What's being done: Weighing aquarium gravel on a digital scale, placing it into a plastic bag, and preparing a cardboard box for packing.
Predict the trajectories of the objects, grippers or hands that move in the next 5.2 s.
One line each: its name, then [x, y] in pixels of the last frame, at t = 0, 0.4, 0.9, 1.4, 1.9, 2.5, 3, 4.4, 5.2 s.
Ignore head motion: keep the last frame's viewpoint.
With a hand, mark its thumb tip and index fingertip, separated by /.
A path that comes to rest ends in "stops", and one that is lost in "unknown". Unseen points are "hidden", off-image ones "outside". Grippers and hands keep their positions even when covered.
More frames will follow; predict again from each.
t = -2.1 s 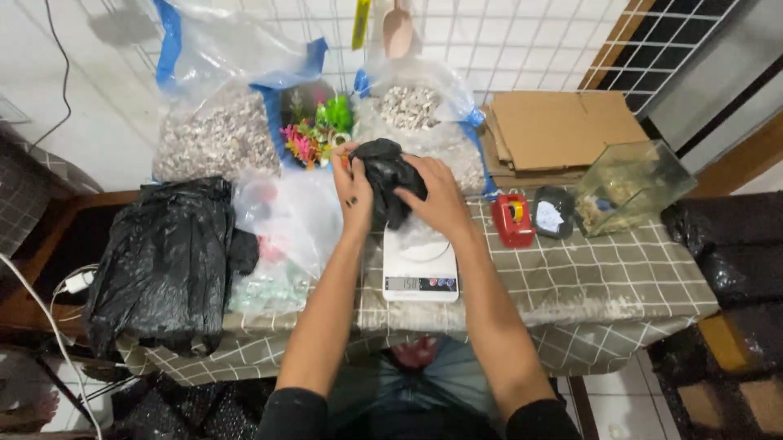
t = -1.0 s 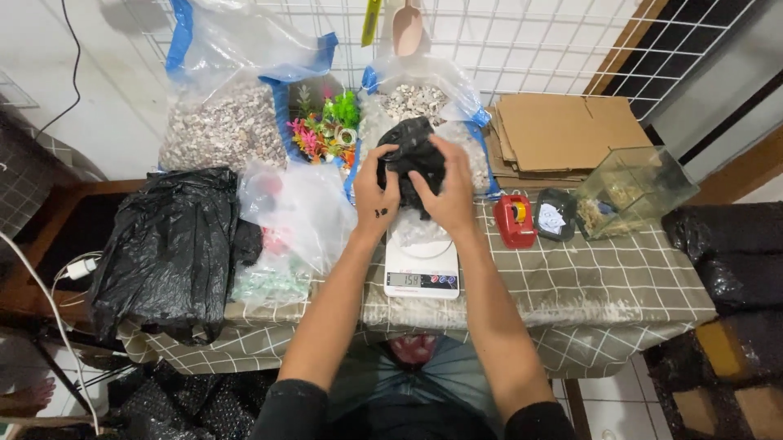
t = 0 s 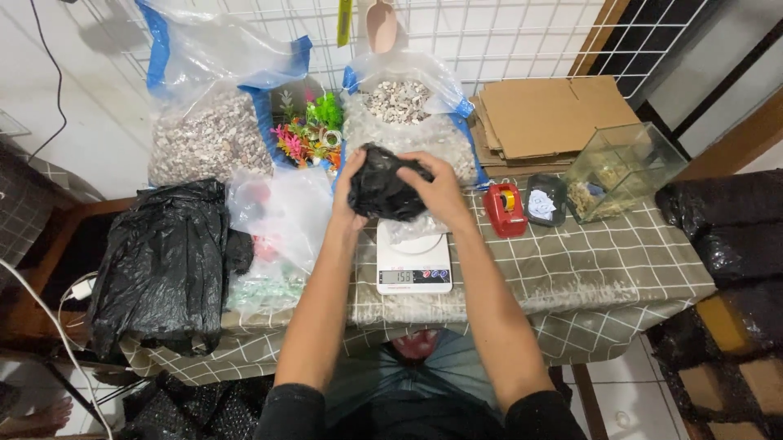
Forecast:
small black plastic bag: [387, 186] [406, 172] [386, 174] [403, 167] [388, 172] [408, 165] [391, 169] [364, 189] [409, 243]
left hand: [366, 151]/[372, 143] [375, 168]/[373, 154] [345, 155]/[350, 127] [396, 167]/[397, 154] [351, 163]/[359, 165] [370, 172]/[384, 153] [355, 167]/[379, 163] [334, 195]/[334, 183] [400, 232]/[395, 201]
right hand: [395, 174]/[396, 159] [454, 136]/[446, 127] [404, 172]/[409, 145] [424, 156]/[421, 139] [400, 175]/[406, 142] [444, 154]/[455, 130] [429, 162]/[409, 166] [419, 229]/[430, 211] [416, 208]/[415, 188]

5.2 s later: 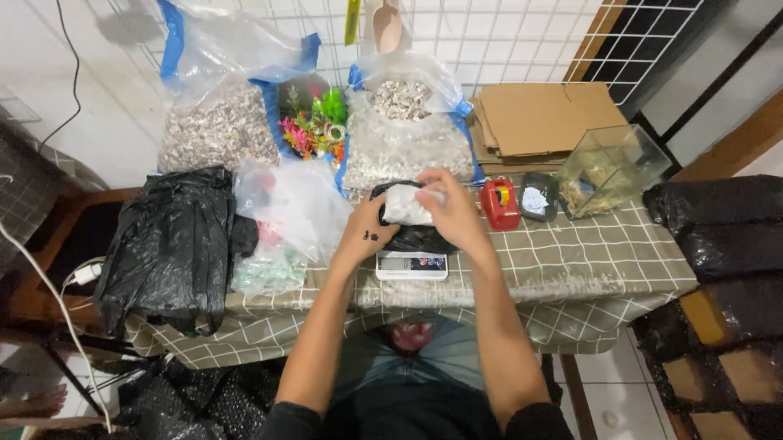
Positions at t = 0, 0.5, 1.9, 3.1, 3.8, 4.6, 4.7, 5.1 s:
small black plastic bag: [410, 230] [410, 228] [423, 191] [410, 182] [414, 168] [410, 172] [398, 167] [382, 173]
left hand: [402, 219]/[398, 190] [393, 235]/[389, 198] [436, 216]/[423, 219] [366, 169]/[354, 170] [421, 239]/[383, 174] [387, 204]/[389, 198] [381, 199]/[380, 191] [373, 182]/[385, 197]
right hand: [417, 196]/[417, 177] [428, 190]/[431, 180] [444, 199]/[446, 173] [434, 180]/[436, 179] [449, 173]/[447, 173] [451, 172]/[445, 180] [438, 174]/[431, 184] [424, 182]/[424, 168]

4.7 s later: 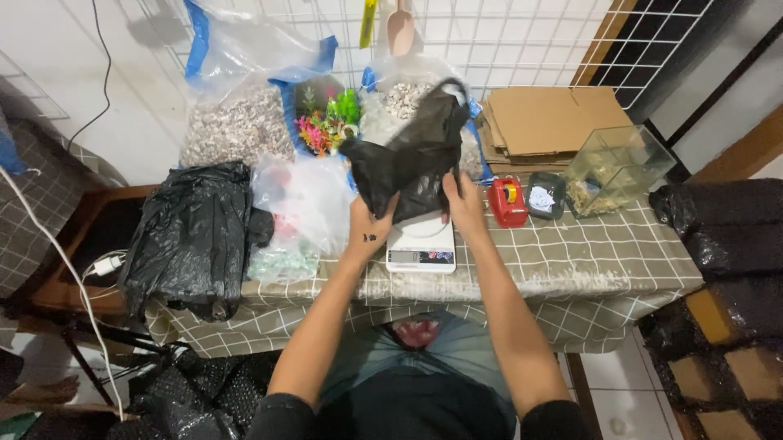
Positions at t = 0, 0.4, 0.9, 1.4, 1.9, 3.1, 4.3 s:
small black plastic bag: [410, 166] [394, 170] [399, 173] [413, 157] [418, 174] [406, 165] [409, 151]
left hand: [392, 197]/[391, 190] [387, 179]/[397, 193] [377, 188]/[386, 188] [412, 191]/[410, 189] [401, 187]/[413, 202] [388, 193]/[393, 193] [421, 174]/[381, 175]
right hand: [448, 173]/[442, 184] [435, 180]/[435, 167] [436, 173]/[442, 170] [470, 157]/[460, 148] [466, 182]/[465, 164] [436, 187]/[451, 166] [438, 183]/[441, 167]

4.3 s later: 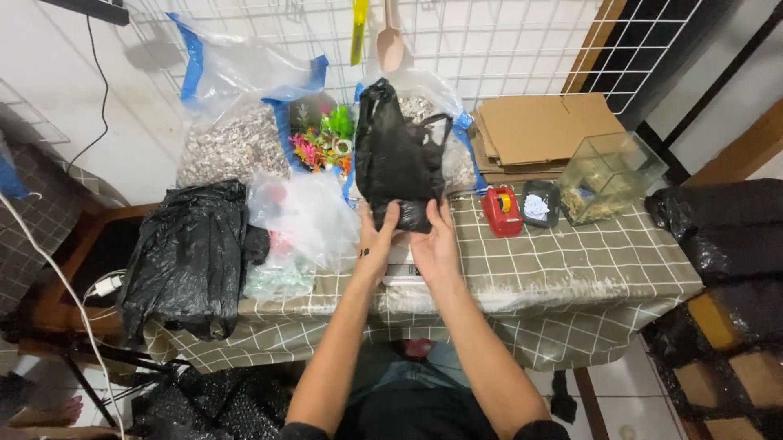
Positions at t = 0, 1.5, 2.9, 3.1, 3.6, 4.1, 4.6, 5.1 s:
small black plastic bag: [399, 165] [433, 208] [390, 154] [400, 154] [399, 154] [407, 162] [429, 148] [417, 155]
left hand: [411, 188]/[373, 189] [371, 237]/[393, 227] [364, 208]/[357, 197] [371, 204]/[367, 200] [365, 205]/[364, 211] [374, 213]/[367, 195] [409, 215]/[386, 196] [415, 219]/[398, 201]
right hand: [429, 195]/[432, 179] [491, 168]/[485, 156] [403, 201]/[403, 189] [406, 200]/[409, 184] [423, 194]/[411, 190] [410, 202]/[401, 207] [426, 195]/[435, 177] [433, 195]/[438, 187]

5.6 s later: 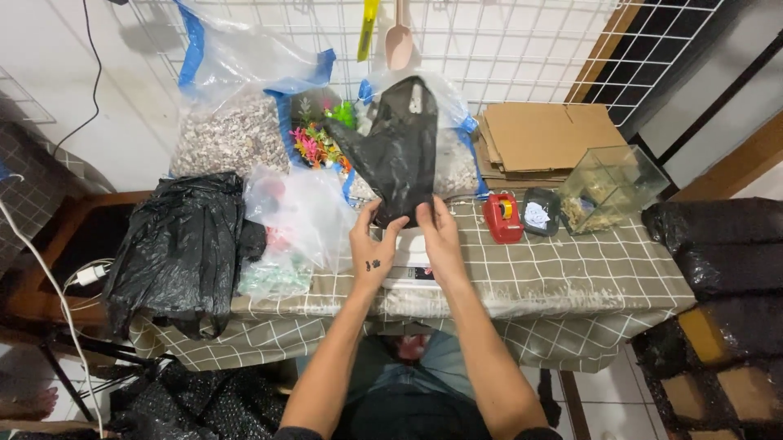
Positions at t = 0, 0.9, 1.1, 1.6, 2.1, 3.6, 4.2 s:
small black plastic bag: [399, 159] [408, 164] [415, 168] [400, 189] [397, 190] [402, 210] [437, 212]
left hand: [405, 215]/[386, 199] [397, 205]/[400, 191] [406, 204]/[414, 198] [388, 156]/[399, 163] [372, 117]/[365, 133] [442, 188]/[426, 187] [393, 212]/[384, 192]
right hand: [419, 201]/[419, 187] [406, 208]/[406, 194] [406, 214]/[407, 203] [395, 232]/[396, 227] [400, 234]/[402, 235] [396, 238]/[398, 220] [456, 189]/[454, 179]

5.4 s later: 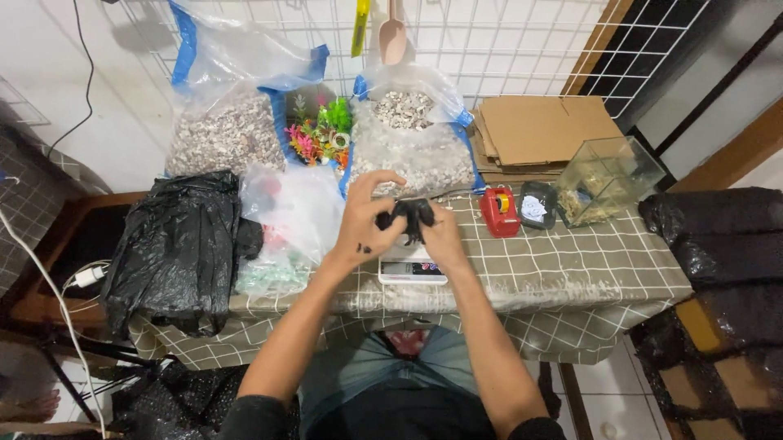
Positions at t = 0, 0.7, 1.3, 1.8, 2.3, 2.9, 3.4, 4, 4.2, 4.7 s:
flattened cardboard box: [547, 130] [547, 130] [547, 130] [547, 130] [547, 130] [547, 130] [547, 130] [551, 116] [537, 88] [416, 119]
left hand: [402, 211]/[386, 223] [391, 200]/[388, 219] [391, 197]/[383, 221] [405, 222]/[405, 200] [402, 217]/[406, 206] [409, 230]/[409, 215] [420, 230]/[421, 207] [406, 164]/[410, 164] [414, 170]/[416, 162] [355, 153]/[322, 137]
right hand: [401, 212]/[398, 213] [410, 220]/[401, 225] [397, 235]/[401, 210] [423, 236]/[416, 228] [422, 221]/[416, 201] [420, 228]/[420, 214] [465, 182]/[476, 161] [523, 153]/[535, 134] [472, 168]/[485, 146] [448, 158]/[448, 142]

